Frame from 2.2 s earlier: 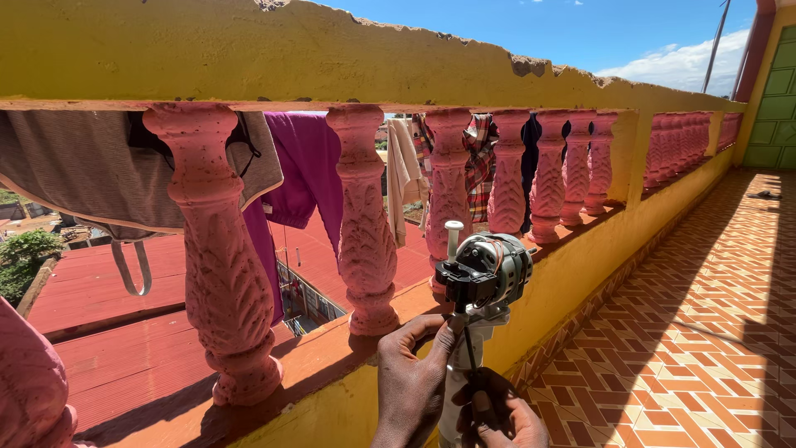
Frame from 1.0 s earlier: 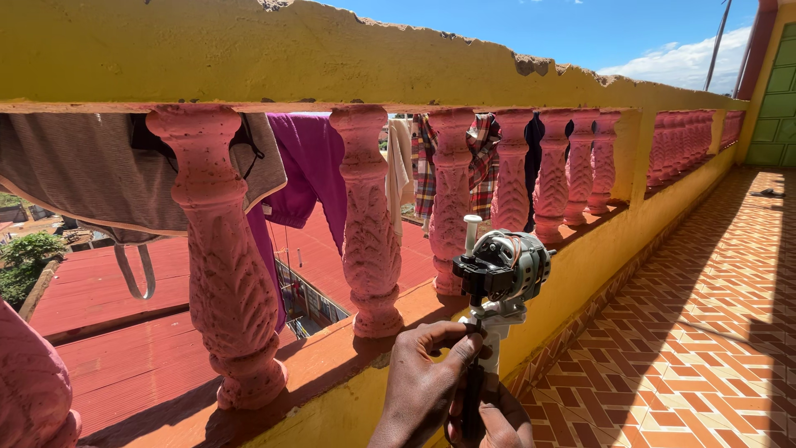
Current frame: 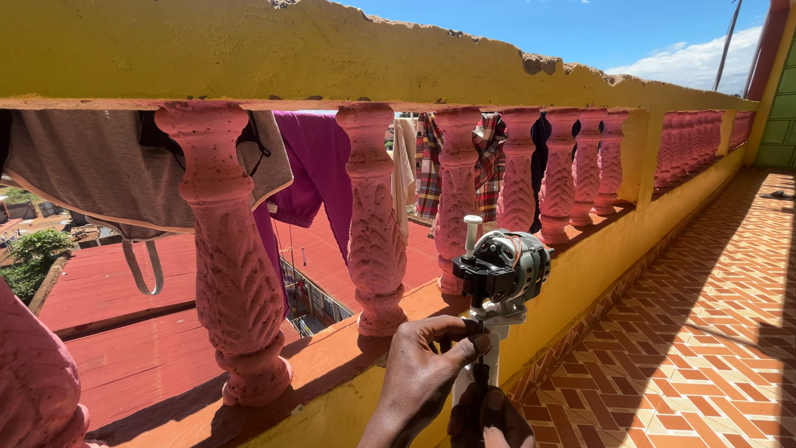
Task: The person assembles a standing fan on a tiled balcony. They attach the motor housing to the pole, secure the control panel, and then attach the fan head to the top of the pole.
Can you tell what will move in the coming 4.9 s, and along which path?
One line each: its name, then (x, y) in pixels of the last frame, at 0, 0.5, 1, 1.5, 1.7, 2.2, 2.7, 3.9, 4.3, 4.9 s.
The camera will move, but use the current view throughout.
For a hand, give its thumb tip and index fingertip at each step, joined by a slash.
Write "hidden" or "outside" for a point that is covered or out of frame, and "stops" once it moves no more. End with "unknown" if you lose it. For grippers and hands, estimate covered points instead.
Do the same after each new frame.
white standing fan with exposed motor: (500, 292) (498, 295) (506, 298) (497, 295) (499, 294) (505, 298) (500, 294) (487, 278) (485, 275) (484, 270)
black-handled screwdriver: (480, 383) (477, 382) (482, 385) (478, 384) (481, 384) (484, 391) (494, 414) hidden hidden hidden
left hand: (483, 343)/(481, 338) (480, 343)/(483, 338) (483, 351)/(489, 344) (477, 351)/(486, 343) (476, 354)/(486, 344) (485, 357)/(492, 345) (488, 335)/(461, 312) (495, 288)/(485, 277) (493, 292)/(482, 281) (498, 300)/(479, 277)
right hand: (499, 386)/(468, 394) (488, 390)/(470, 396) (486, 394)/(467, 392) (477, 403)/(476, 400) (479, 399)/(479, 399) (480, 400)/(478, 399) (483, 408)/(483, 405) unknown

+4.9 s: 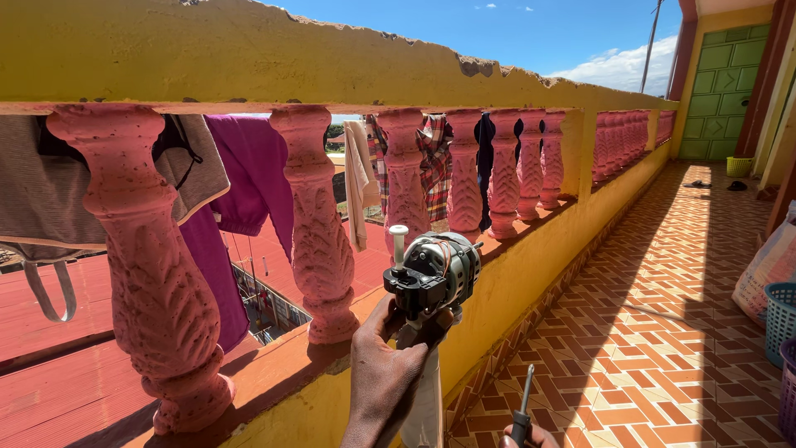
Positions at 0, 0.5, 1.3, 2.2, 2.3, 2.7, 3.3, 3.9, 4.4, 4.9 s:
white standing fan with exposed motor: (434, 289) (453, 272) (377, 233) (378, 276) (378, 291) (363, 340) (347, 315) (339, 308) (326, 332) (322, 415)
black-handled screwdriver: hidden (534, 229) (408, 201) (398, 229) (401, 247) (407, 319) (420, 329) (412, 362) (408, 387) (346, 275)
left hand: (448, 318)/(430, 296) (465, 299)/(403, 266) (375, 212)/(346, 252) (377, 260)/(327, 314) (369, 276)/(307, 338) (354, 305)/(284, 360) (341, 308)/(261, 348) (342, 302)/(253, 354) (335, 322)/(247, 391) outside

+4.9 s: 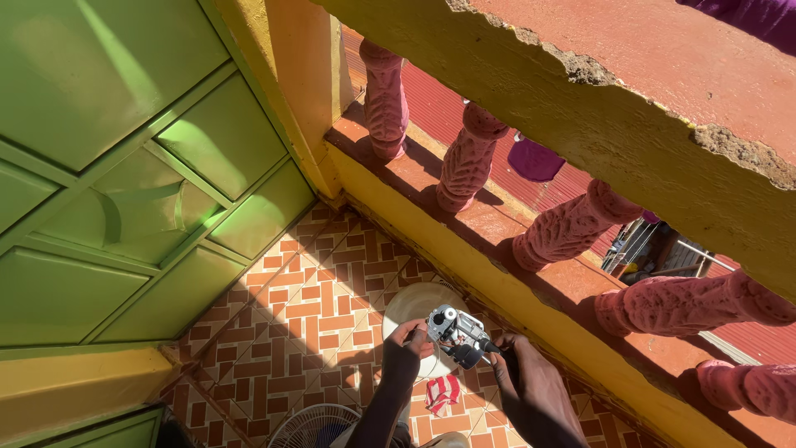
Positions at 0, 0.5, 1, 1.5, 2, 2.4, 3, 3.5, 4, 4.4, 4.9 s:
black-handled screwdriver: (495, 348) (466, 344) hidden hidden hidden (495, 337) (455, 306) (447, 312) (443, 317) (453, 316) (496, 316)
left hand: (424, 326)/(427, 322) (429, 328)/(437, 329) (434, 329)/(442, 328) (435, 333)/(447, 328) (435, 330)/(445, 327) (441, 325)/(444, 324) (446, 329)/(444, 324) (447, 328)/(445, 323) (447, 326)/(439, 323) (448, 328)/(442, 326) (447, 333)/(445, 328)
right hand: (497, 358)/(508, 352) (468, 351)/(475, 339) (461, 346)/(458, 333) (466, 348)/(476, 346) (458, 337)/(479, 359) (503, 337)/(515, 343) (456, 312)/(460, 307) (455, 314)/(457, 310) (459, 318)/(465, 320) (459, 313)/(475, 323) (510, 322)/(509, 321)

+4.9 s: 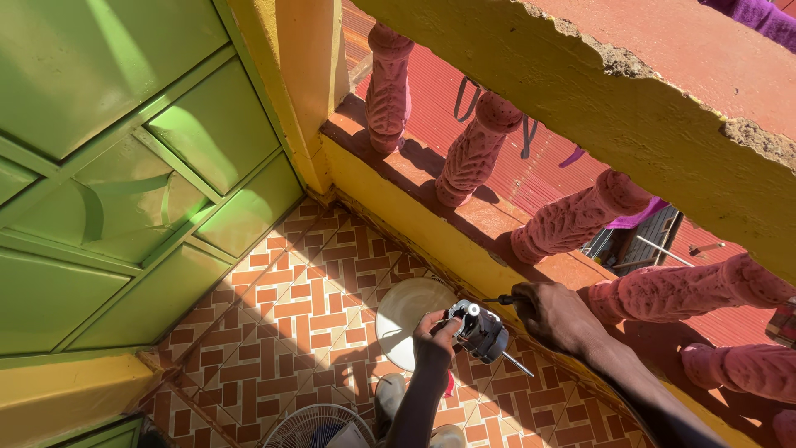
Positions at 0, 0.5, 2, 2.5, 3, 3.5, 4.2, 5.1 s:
white standing fan with exposed motor: (476, 331) (474, 330) (473, 329) (472, 325) (471, 322) (472, 321) (473, 317) (450, 315)
black-handled screwdriver: (507, 300) (505, 310) (500, 310) (493, 333) (482, 332) (483, 332) (476, 331) (496, 361)
left hand: (455, 319)/(452, 315) (455, 320)/(449, 311) (456, 323)/(452, 313) (455, 314)/(454, 309) (455, 313)/(454, 308) (455, 312)/(455, 307) (462, 319)/(460, 314) (415, 352)/(427, 345)
right hand: (523, 305)/(520, 304) (521, 323)/(514, 311) (502, 311)/(519, 320) (500, 343)/(500, 326) (490, 342)/(492, 342) (490, 341)/(492, 338) (478, 332)/(490, 340) (518, 365)/(505, 365)

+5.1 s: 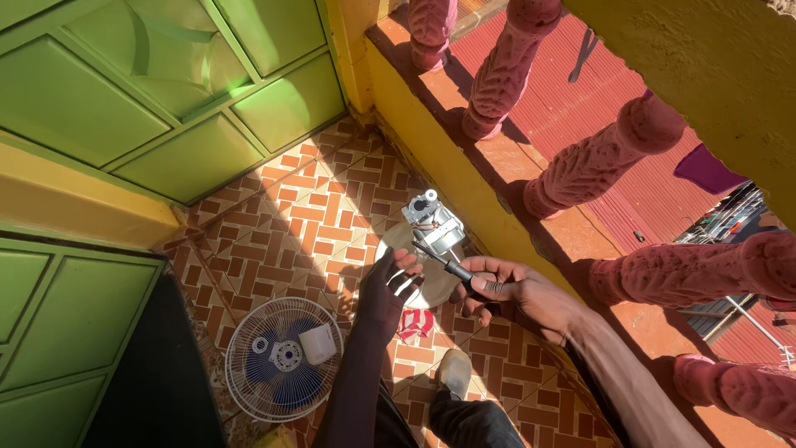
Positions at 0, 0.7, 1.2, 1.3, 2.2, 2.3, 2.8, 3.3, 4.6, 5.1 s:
white standing fan with exposed motor: (432, 236) (432, 236) (432, 236) (432, 236) (432, 236) (432, 236) (432, 236) (432, 236) (435, 267) (436, 264)
black-handled screwdriver: (456, 270) (466, 322) (465, 310) (469, 308) (470, 287) (469, 281) (484, 278) hidden hidden hidden
left hand: (387, 251)/(403, 251) (447, 312)/(461, 298) (451, 302)/(461, 290) (449, 301)/(458, 291) (463, 294)/(472, 284) (466, 298)/(472, 288) (453, 296)/(449, 287) (419, 290)/(416, 283) (450, 295)/(441, 295) (448, 292)/(442, 291)
right hand: (476, 278)/(465, 277) (479, 297)/(456, 314) (473, 295)/(461, 301) (476, 293)/(464, 299) (472, 276)/(467, 282) (471, 274)/(469, 278) (480, 267)/(485, 268) (470, 276)/(467, 273) (437, 291)/(436, 277) (429, 285)/(428, 275)

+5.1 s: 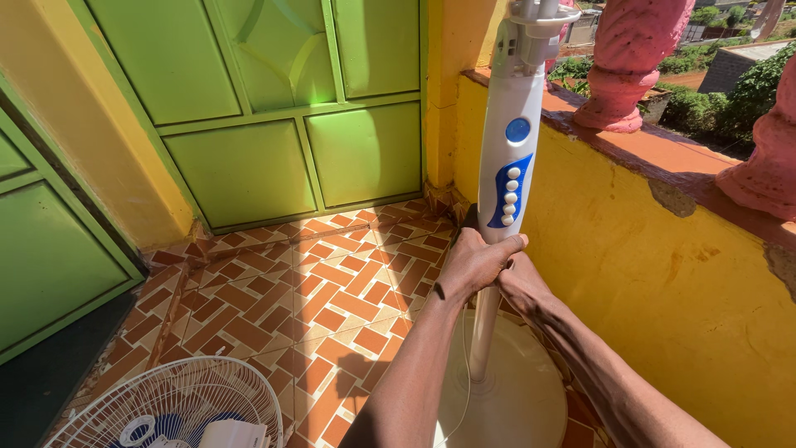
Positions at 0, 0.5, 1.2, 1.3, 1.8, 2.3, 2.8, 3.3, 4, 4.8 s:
left hand: (521, 242)/(508, 258) (520, 237)/(497, 248) (512, 237)/(493, 233) (505, 241)/(477, 216) (518, 254)/(498, 248) (498, 269)/(498, 259) (494, 294)/(493, 288) (507, 303)/(495, 284) (504, 310)/(499, 298) (517, 310)/(508, 307)
right hand: (483, 265)/(484, 263) (467, 248)/(473, 247) (469, 256)/(472, 257) (477, 259)/(474, 254) (459, 223)/(488, 202) (462, 235)/(478, 214) (461, 266)/(474, 267) (470, 278)/(476, 265) (474, 231)/(485, 248) (480, 265)/(482, 252)

